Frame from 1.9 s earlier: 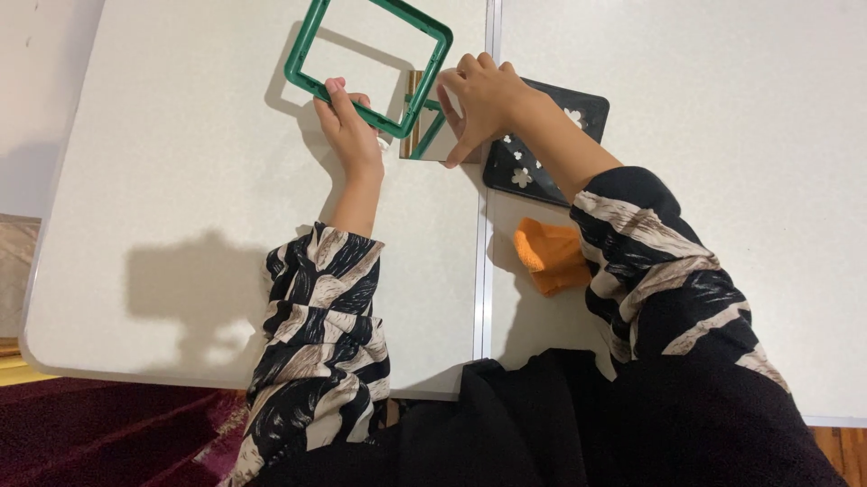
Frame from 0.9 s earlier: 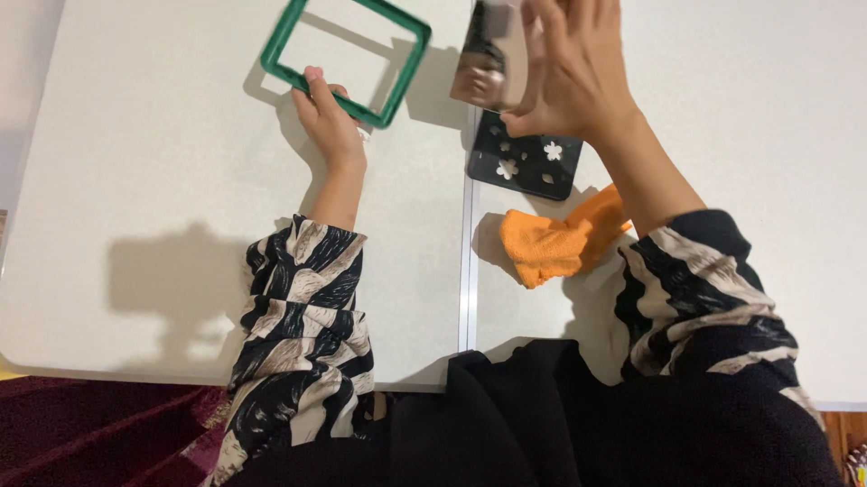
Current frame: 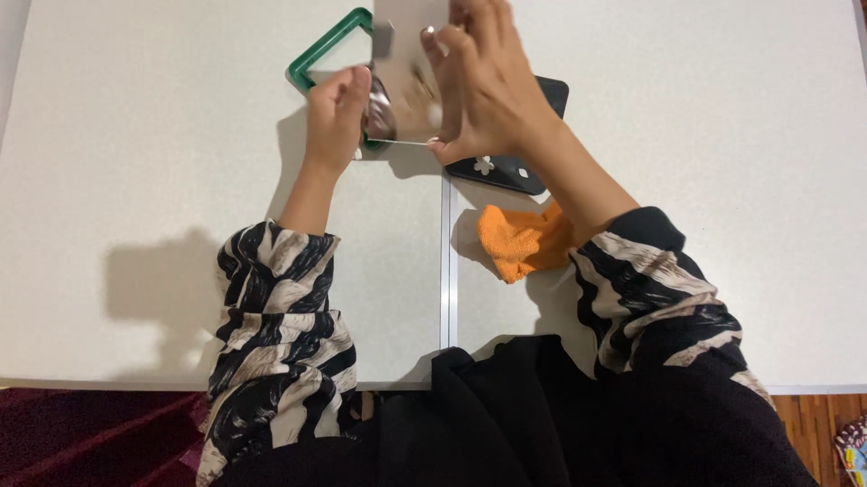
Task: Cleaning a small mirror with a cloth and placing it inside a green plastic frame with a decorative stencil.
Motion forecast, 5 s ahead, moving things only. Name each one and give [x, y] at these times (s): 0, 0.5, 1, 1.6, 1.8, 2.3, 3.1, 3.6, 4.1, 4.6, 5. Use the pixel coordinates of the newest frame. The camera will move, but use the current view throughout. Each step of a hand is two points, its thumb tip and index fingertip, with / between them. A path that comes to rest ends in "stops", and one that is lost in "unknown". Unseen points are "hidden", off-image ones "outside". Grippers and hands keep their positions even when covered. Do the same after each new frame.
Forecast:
green plastic frame: [355, 76] [365, 72] [389, 97] [377, 103] [373, 105] [373, 104] [373, 104] [370, 98] [368, 99] stops
small rectangular mirror: [412, 70] [274, 44] [278, 55] [344, 91] [346, 84] [411, 127] [409, 119] [361, 99] stops
small white tissue wad: [358, 153] [271, 127] [269, 129] [296, 148] [296, 147] [303, 151] [316, 160] [292, 149] stops
left hand: [361, 78]/[366, 110] [251, 52]/[258, 58] [242, 52]/[256, 58] [318, 80]/[329, 78] [320, 77]/[330, 77] [431, 159]/[424, 118] [378, 121]/[374, 132] [331, 97]/[329, 106] stops
right hand: [433, 134]/[444, 33] [426, 113]/[414, 67] [414, 162]/[409, 148] [427, 173]/[417, 156] [413, 176]/[411, 143] [445, 136]/[418, 119] [461, 114]/[435, 111] [414, 181]/[416, 155] [428, 169]/[418, 158] stops

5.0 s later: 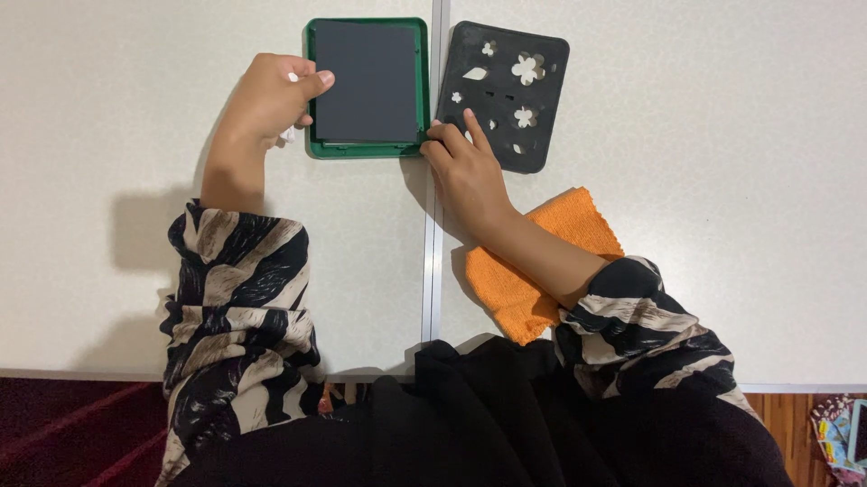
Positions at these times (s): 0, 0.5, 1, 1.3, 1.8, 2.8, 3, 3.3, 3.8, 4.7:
green plastic frame: [367, 88] [368, 88] [367, 89] [368, 87] [368, 87] [370, 84] [371, 84] [375, 85] [377, 89] [387, 109]
small rectangular mirror: [366, 82] [366, 85] [367, 87] [368, 86] [369, 83] [371, 84] [371, 84] [375, 84] [377, 88] [388, 109]
small white tissue wad: [287, 134] [288, 135] [288, 137] hidden hidden hidden hidden hidden hidden [307, 182]
left hand: [331, 79]/[324, 81] [331, 82]/[324, 86] [333, 84]/[325, 87] [334, 86]/[324, 86] [337, 83]/[316, 69] [346, 95]/[322, 71] [350, 93]/[322, 77] [351, 89]/[327, 66] [331, 101]/[319, 108] [341, 127]/[347, 139]
right hand: [432, 156]/[424, 147] [433, 155]/[425, 147] [431, 156]/[425, 147] [432, 156]/[424, 148] [432, 156]/[424, 147] [433, 157]/[425, 147] [436, 157]/[425, 146] [435, 156]/[425, 149] [430, 162]/[425, 156] [409, 184]/[412, 148]

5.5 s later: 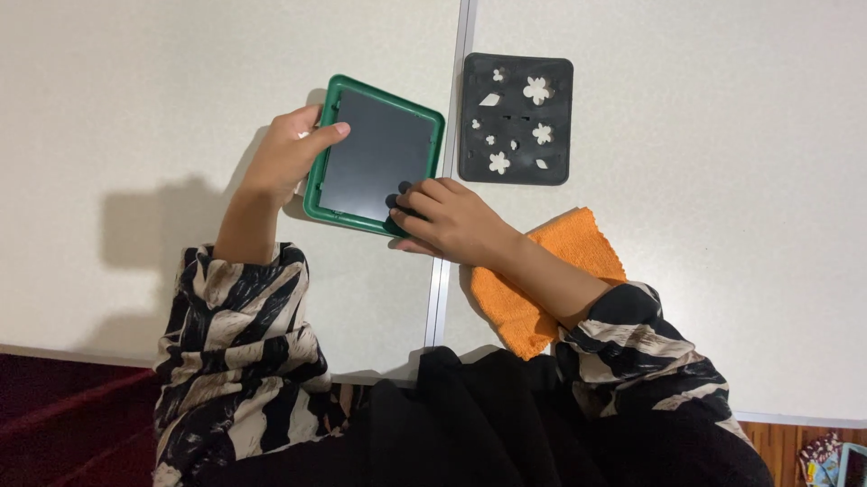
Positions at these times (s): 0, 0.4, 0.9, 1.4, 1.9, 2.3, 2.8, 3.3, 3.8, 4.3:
green plastic frame: [374, 156] [368, 162] [370, 163] [368, 162] [375, 166] [383, 162] [392, 154] stops
black flower stencil backing: [516, 119] [516, 119] [516, 119] [516, 119] [516, 119] [516, 119] [520, 129] [522, 126] [546, 101] [565, 83]
small white tissue wad: hidden hidden [299, 178] [296, 172] [303, 178] [305, 171] [307, 163] [309, 155] [313, 156] [317, 158]
left hand: [345, 126]/[349, 134] [336, 121]/[339, 132] [341, 126]/[339, 139] [335, 125]/[334, 122] [343, 131]/[344, 122] [355, 141]/[338, 139] [350, 140]/[331, 113] [344, 147]/[331, 147] [334, 148]/[330, 146] [349, 132]/[331, 115]
right hand: [397, 249]/[396, 218] [396, 253]/[395, 224] [395, 253]/[398, 226] [397, 249]/[398, 223] [399, 249]/[404, 226] [410, 237]/[409, 214] [493, 168]/[515, 94] [504, 147]/[577, 100] [563, 94]/[566, 92] [586, 88]/[583, 86]

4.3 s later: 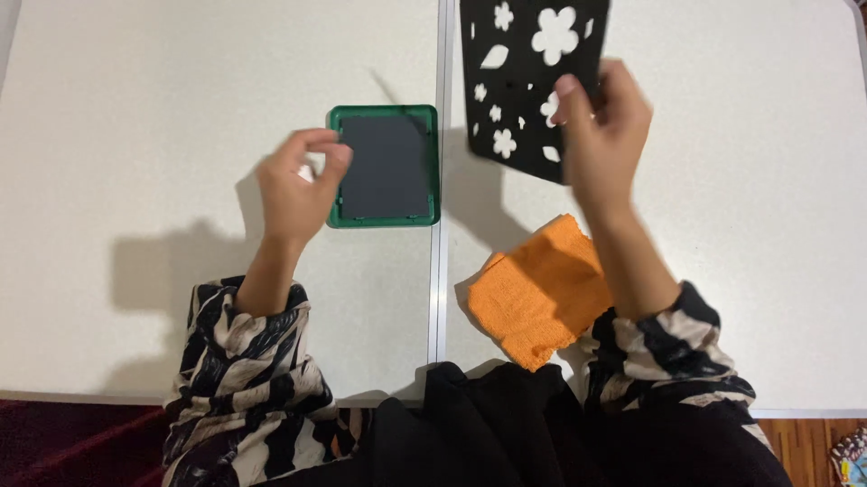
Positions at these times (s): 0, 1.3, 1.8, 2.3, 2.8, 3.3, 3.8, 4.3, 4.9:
green plastic frame: [383, 165] [383, 165] [383, 165] [383, 165] [383, 165] [383, 165] [383, 165] [383, 165] [366, 169]
black flower stencil backing: [531, 81] [377, 156] [377, 154] [379, 155] [380, 148] [378, 148] [379, 152] [373, 162] [366, 170]
small white tissue wad: [306, 172] [283, 167] [291, 164] hidden hidden hidden hidden hidden hidden
left hand: [335, 145]/[317, 129] [327, 171]/[318, 135] [334, 156]/[327, 131] [328, 143]/[325, 135] [325, 135]/[323, 132] [337, 143]/[334, 125] [339, 149]/[333, 128] [335, 153]/[327, 122] [331, 157]/[325, 125]
right hand: [560, 84]/[556, 83] [429, 193]/[442, 143] [421, 195]/[429, 152] [422, 195]/[432, 155] [425, 192]/[431, 156] [422, 203]/[425, 162] [424, 212]/[430, 151] [426, 207]/[434, 155] [367, 182]/[336, 125]

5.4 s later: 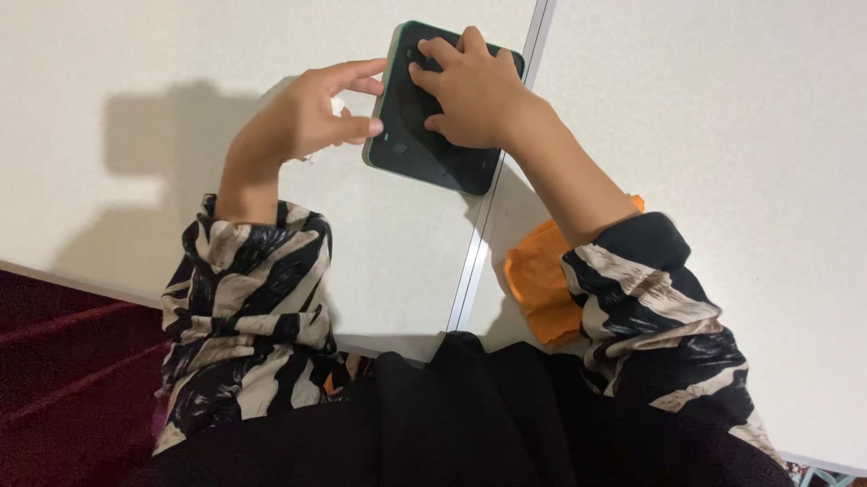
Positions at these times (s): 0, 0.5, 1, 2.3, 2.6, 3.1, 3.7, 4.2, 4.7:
green plastic frame: [440, 107] [453, 106] [464, 99] [468, 113] [468, 113] [468, 113] [464, 114] [476, 108] [544, 82]
black flower stencil backing: [443, 107] [456, 106] [466, 99] [470, 105] [468, 111] [466, 125] [465, 114] [477, 107] [527, 89]
small white tissue wad: [337, 107] [361, 107] [369, 100] hidden hidden hidden hidden hidden hidden
left hand: [377, 118]/[380, 60] [386, 139]/[388, 66] [392, 135]/[399, 61] [500, 134]/[486, 133] [471, 108]/[460, 90] [453, 109]/[445, 96] [418, 103]/[405, 105] [437, 104]/[438, 118] [480, 133]/[491, 130]
right hand: [432, 128]/[416, 70] [407, 132]/[421, 70] [475, 84]/[472, 28] [505, 130]/[525, 70] [501, 138]/[516, 83] [507, 152]/[520, 95] [500, 159]/[513, 143] [523, 143]/[526, 127] [552, 150]/[588, 114]

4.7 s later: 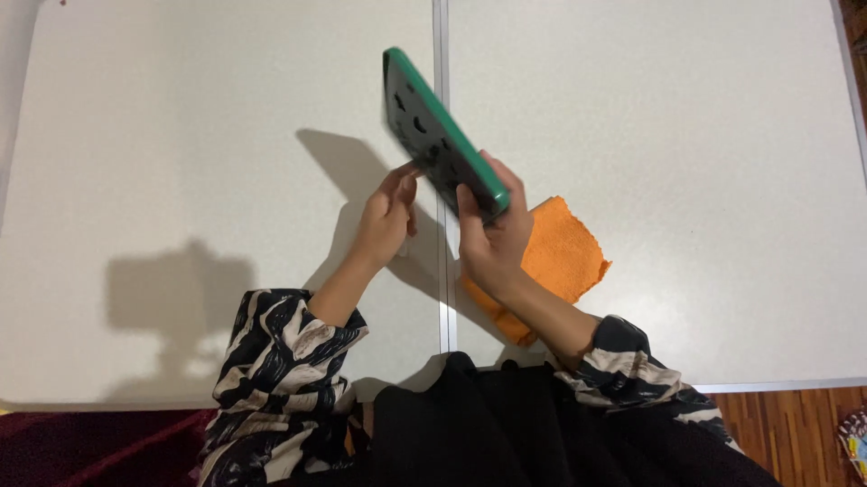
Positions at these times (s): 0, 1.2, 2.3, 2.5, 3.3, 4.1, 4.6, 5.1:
green plastic frame: [444, 133] [454, 180] [466, 193] [466, 190] [456, 169] [450, 171] [455, 177] [459, 180]
small rectangular mirror: hidden [455, 179] [449, 229] [457, 195] hidden [449, 154] [454, 146] [457, 145]
orange cloth: [545, 264] [499, 159] [457, 163] [494, 146] [463, 173] [468, 218] [477, 209] [476, 208]
left hand: [407, 180]/[421, 172] [417, 160]/[434, 150] [425, 179]/[431, 174] [425, 178]/[431, 175] [419, 188]/[424, 148] [412, 183]/[415, 149] [416, 184]/[422, 145] [416, 184]/[423, 152]
right hand: [467, 190]/[491, 154] [498, 191]/[518, 135] [437, 215]/[447, 155] [469, 191]/[489, 146] [436, 222]/[450, 163] [458, 270]/[448, 236] [451, 271]/[448, 224] [463, 265]/[448, 223]

